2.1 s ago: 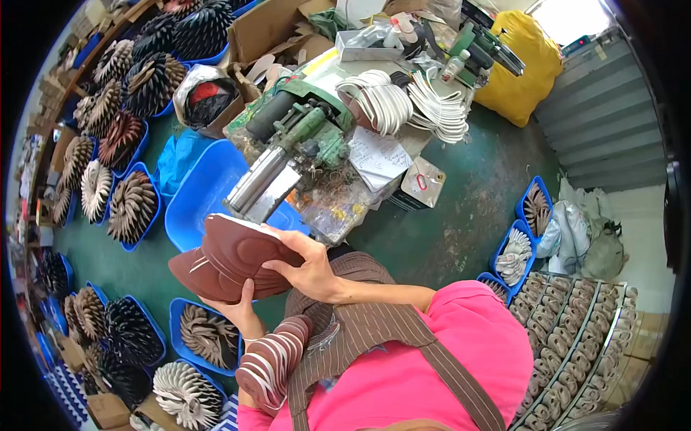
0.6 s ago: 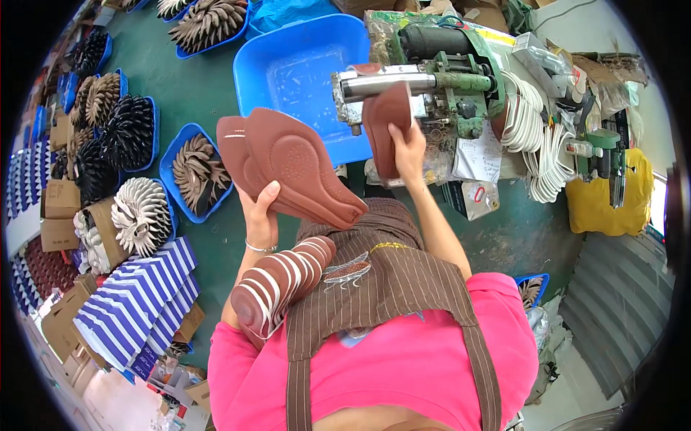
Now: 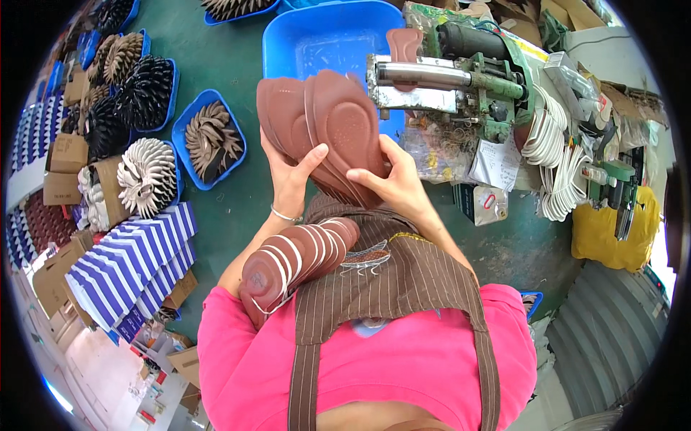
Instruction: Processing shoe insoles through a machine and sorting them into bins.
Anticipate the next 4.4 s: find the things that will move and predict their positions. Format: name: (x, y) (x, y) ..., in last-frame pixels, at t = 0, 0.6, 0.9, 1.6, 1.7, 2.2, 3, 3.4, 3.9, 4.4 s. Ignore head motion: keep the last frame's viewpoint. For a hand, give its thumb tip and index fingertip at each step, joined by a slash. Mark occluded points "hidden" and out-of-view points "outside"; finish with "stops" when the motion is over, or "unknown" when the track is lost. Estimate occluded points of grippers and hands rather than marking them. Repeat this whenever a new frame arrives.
loose stack of brown insoles: (322, 135) (312, 147) (319, 148) (341, 128) (340, 122) (338, 135) (303, 149) (334, 116) (359, 112) (318, 131)
thick bundle of brown and white insoles: (294, 264) (295, 269) (295, 267) (299, 265) (300, 262) (303, 264) (278, 229) (292, 209) (282, 230) (304, 263)
left hand: (324, 147)/(276, 116) (282, 146)/(291, 127) (290, 148)/(305, 131) (349, 166)/(307, 114) (356, 161)/(301, 109) (346, 158)/(310, 111) (270, 148)/(284, 132) (313, 130)/(299, 99) (323, 142)/(323, 116) (328, 168)/(320, 131)
right hand: (360, 159)/(362, 140) (415, 148)/(424, 133) (405, 138)/(407, 125) (363, 168)/(388, 129) (369, 164)/(389, 133) (396, 156)/(419, 98) (393, 136)/(399, 126) (350, 168)/(385, 116) (385, 170)/(405, 146) (424, 163)/(440, 135)

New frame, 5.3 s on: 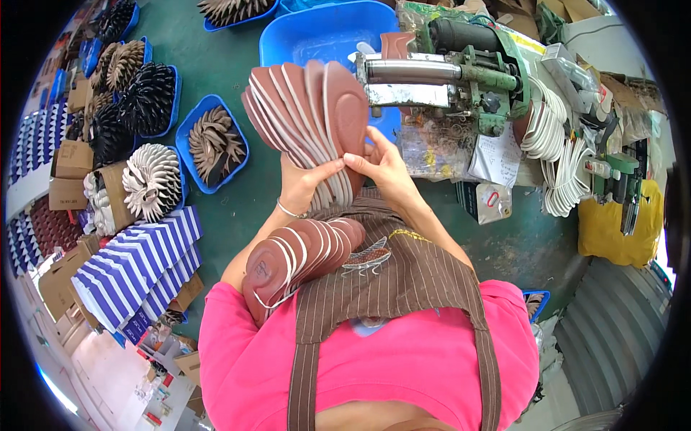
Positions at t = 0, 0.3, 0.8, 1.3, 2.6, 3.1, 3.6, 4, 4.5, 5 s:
loose stack of brown insoles: (310, 124) (297, 133) (319, 138) (307, 135) (283, 146) (298, 133) (279, 124) (285, 114) (313, 110) (326, 119)
thick bundle of brown and white insoles: (299, 260) (298, 261) (296, 263) (298, 263) (293, 266) (291, 255) (279, 245) (275, 240) (279, 239) (284, 245)
white elastic band: (281, 300) (277, 304) (273, 306) (273, 306) (265, 309) (260, 300) (252, 294) (245, 286) (245, 281) (252, 284)
left hand: (340, 163)/(327, 134) (328, 158)/(316, 129) (332, 170)/(335, 139) (345, 162)/(323, 133) (295, 164)/(305, 141) (309, 151)/(321, 128) (288, 138)/(302, 117) (300, 136)/(309, 115) (336, 143)/(334, 120) (345, 143)/(341, 124)
right hand: (347, 156)/(348, 128) (381, 158)/(397, 128) (405, 137)/(408, 126) (357, 158)/(364, 130) (460, 117)/(460, 82) (424, 173)/(429, 155) (421, 143)/(423, 129) (407, 115)/(415, 120) (378, 136)/(391, 121) (365, 131)/(362, 129)

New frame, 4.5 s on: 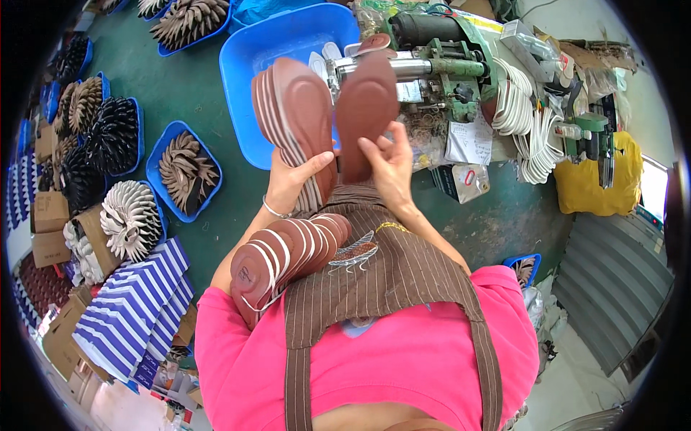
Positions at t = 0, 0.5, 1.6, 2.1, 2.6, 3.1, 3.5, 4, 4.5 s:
loose stack of brown insoles: (296, 124) (309, 131) (265, 170) (241, 163) (279, 135) (310, 117) (288, 142) (313, 143) (310, 137)
thick bundle of brown and white insoles: (284, 259) (290, 264) (295, 285) (290, 287) (287, 265) (295, 254) (294, 267) (303, 267) (305, 264)
white elastic band: (259, 307) (267, 308) (284, 333) (283, 334) (269, 312) (264, 300) (269, 314) (276, 313) (279, 309)
left hand: (325, 154)/(317, 131) (332, 152)/(324, 133) (271, 177)/(279, 156) (274, 182)/(262, 173) (294, 144)/(285, 138) (326, 131)/(307, 120) (302, 140)/(301, 136) (330, 148)/(320, 142) (319, 137)/(318, 132)
right hand: (363, 141)/(372, 123) (348, 137)/(344, 135) (357, 39)/(357, 17) (314, 11)/outside (333, 107)/(301, 116) (353, 155)/(352, 143) (380, 118)/(379, 111) (344, 149)/(336, 146) (330, 155)/(328, 151)

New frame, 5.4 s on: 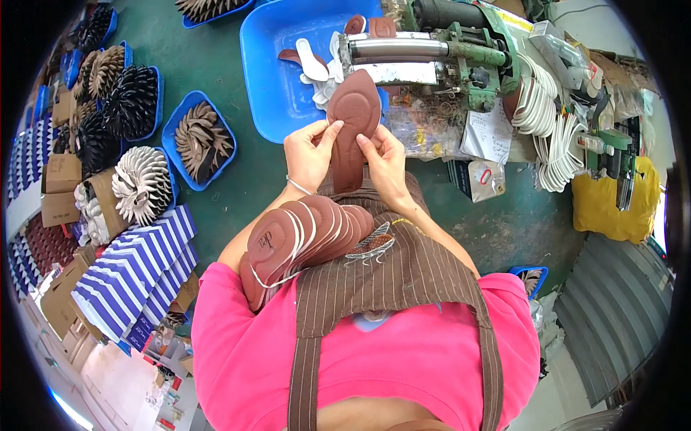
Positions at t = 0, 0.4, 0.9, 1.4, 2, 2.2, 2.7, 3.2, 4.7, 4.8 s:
loose stack of brown insoles: (351, 127) (391, 103) hidden hidden hidden hidden hidden hidden hidden hidden
thick bundle of brown and white insoles: (302, 240) (295, 250) (317, 250) (327, 250) (357, 234) (355, 241) (310, 271) (261, 255) (199, 160) (200, 161)
brown insole with white underside: hidden hidden (357, 136) (357, 136) (371, 128) (354, 122) (332, 224) (321, 112) (312, 109) (312, 109)
brown insole with white underside: hidden hidden hidden (372, 116) (372, 116) (367, 117) (297, 168) hidden hidden hidden
white elastic band: (270, 284) (286, 301) hidden hidden hidden hidden hidden (272, 265) (196, 172) (197, 172)
left hand: (337, 121)/(334, 125) (309, 150)/(330, 171) unknown
right hand: (357, 138)/(351, 127) (399, 94)/(396, 94) (369, 177)/(367, 177) (375, 147)/(385, 132) (373, 118)/(382, 115) (370, 125)/(375, 118) (331, 189)/(326, 179) (341, 86)/(367, 68) (355, 71)/(381, 68) (360, 71)/(385, 71)

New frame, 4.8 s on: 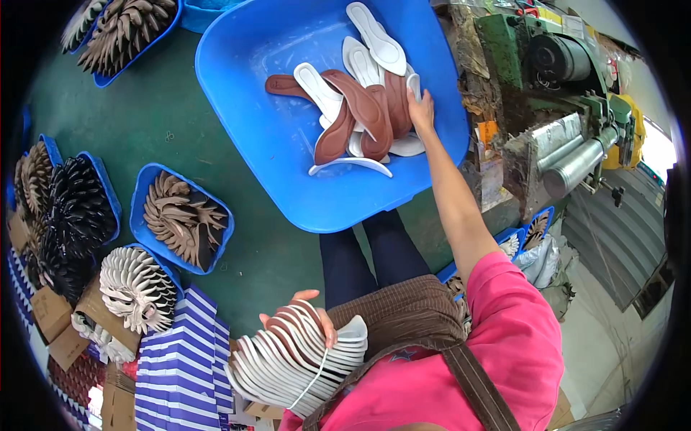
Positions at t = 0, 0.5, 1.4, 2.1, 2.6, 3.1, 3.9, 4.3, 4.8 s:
thick bundle of brown and white insoles: (296, 360) (298, 366) (470, 331) (541, 336) (482, 340) (501, 298) (504, 283) (506, 271) (515, 273)
white elastic band: (312, 380) (317, 386) (473, 337) (591, 309) hidden hidden hidden hidden hidden
brown insole with white underside: hidden hidden hidden hidden hidden hidden (547, 157) (557, 116) hidden
left hand: (255, 310)/(312, 285) (255, 315)/(312, 287) (428, 371)/(437, 318) (535, 356)/(536, 320) (476, 365)/(492, 307) (480, 347)/(480, 294) (495, 324)/(489, 270) (501, 313)/(497, 265) (509, 304)/(506, 263)
right hand: (393, 92)/(416, 83) (307, 113)/(352, 96) (481, 318)/(482, 314) (626, 274)/(626, 272) (511, 187)/(511, 189) (530, 274)/(507, 269) (546, 199)/(528, 200) (539, 215)/(525, 217) (550, 192)/(532, 198)

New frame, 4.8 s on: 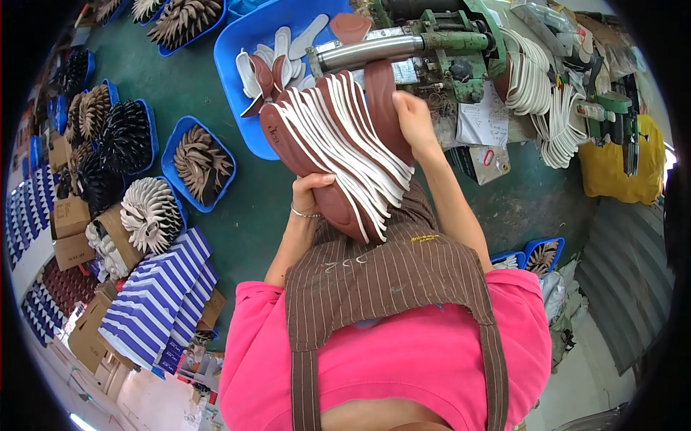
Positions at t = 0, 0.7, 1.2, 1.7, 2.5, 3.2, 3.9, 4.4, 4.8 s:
thick bundle of brown and white insoles: (337, 153) (344, 150) (345, 154) (344, 155) (346, 150) (347, 145) (351, 148) stops
brown insole with white underside: hidden (372, 90) (391, 106) hidden hidden hidden hidden hidden hidden
left hand: (324, 177)/(332, 147) (338, 169)/(337, 138) (341, 172)/(343, 143) (348, 170)/(341, 137) (348, 169)/(340, 134) (348, 158)/(344, 130) (353, 155)/(349, 133) stops
right hand: (388, 95)/(383, 109) (372, 107)/(366, 107) (390, 83)/(389, 103) (379, 87)/(378, 100) (377, 116)/(366, 112) (370, 112)/(364, 122) (385, 96)/(378, 105) (377, 104)/(373, 117) (376, 102)/(370, 114)

